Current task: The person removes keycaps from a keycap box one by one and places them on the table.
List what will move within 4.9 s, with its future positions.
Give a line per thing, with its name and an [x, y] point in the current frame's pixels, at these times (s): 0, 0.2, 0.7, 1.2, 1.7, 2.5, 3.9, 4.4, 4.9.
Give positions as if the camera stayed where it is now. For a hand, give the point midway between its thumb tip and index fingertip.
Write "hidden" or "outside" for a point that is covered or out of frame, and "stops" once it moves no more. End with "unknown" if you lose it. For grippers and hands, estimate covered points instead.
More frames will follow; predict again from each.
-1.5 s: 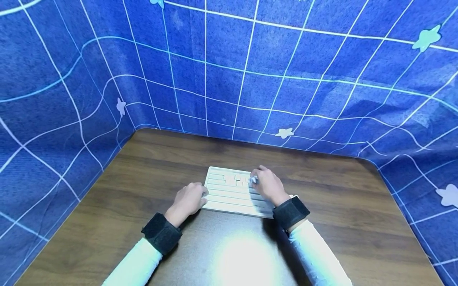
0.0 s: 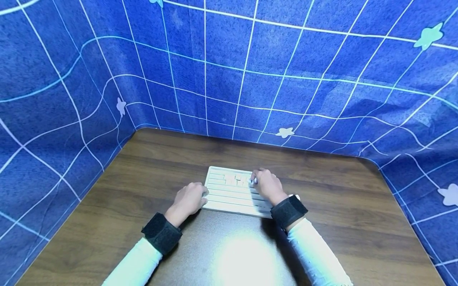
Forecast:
small white keycap: [253, 180] [254, 180] [268, 180] [287, 188] [300, 199] [300, 206] hidden [301, 209] [301, 209]
right hand: [249, 182] [250, 182] [261, 182] [281, 191] [294, 202] [294, 208] [249, 181] [244, 182] [244, 183]

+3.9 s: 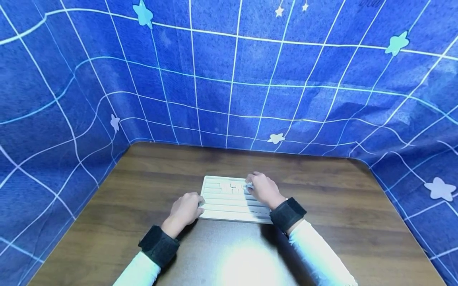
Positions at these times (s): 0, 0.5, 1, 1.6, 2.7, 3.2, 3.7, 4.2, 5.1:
small white keycap: [244, 187] [244, 187] [243, 187] [243, 186] [257, 185] [275, 192] [298, 199] [303, 207] [301, 208]
right hand: [243, 186] [239, 188] [239, 189] [239, 188] [251, 186] [270, 193] [290, 203] [298, 209] [297, 207]

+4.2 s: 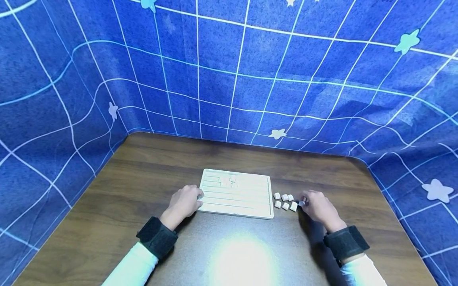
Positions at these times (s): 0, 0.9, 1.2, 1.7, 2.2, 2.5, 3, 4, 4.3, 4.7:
right hand: [297, 205] [296, 204] [287, 197] [265, 189] [245, 187] [238, 186] stops

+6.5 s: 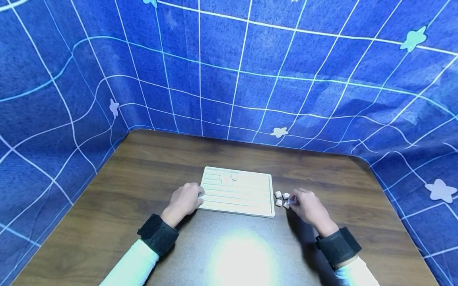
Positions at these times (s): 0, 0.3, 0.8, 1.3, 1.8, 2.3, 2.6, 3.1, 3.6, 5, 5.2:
right hand: [286, 204] [287, 209] [285, 211] [285, 212] [281, 204] [266, 193] [256, 186] [241, 180] [233, 178] stops

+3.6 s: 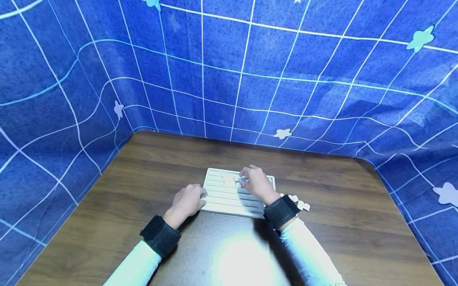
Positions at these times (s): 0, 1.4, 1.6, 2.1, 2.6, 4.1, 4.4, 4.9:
small white keycap: [242, 180] [242, 180] [242, 179] [245, 178] [260, 179] [301, 207] stops
right hand: [236, 180] [237, 181] [237, 181] [239, 181] [254, 181] [297, 209] stops

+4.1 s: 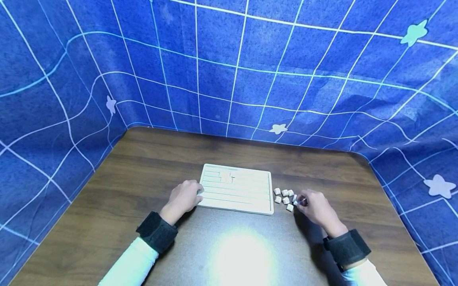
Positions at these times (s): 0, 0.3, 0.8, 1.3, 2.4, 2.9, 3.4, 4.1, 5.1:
right hand: [293, 204] [294, 207] [293, 206] [293, 207] [265, 185] [242, 181] [228, 177] [230, 181] [233, 179]

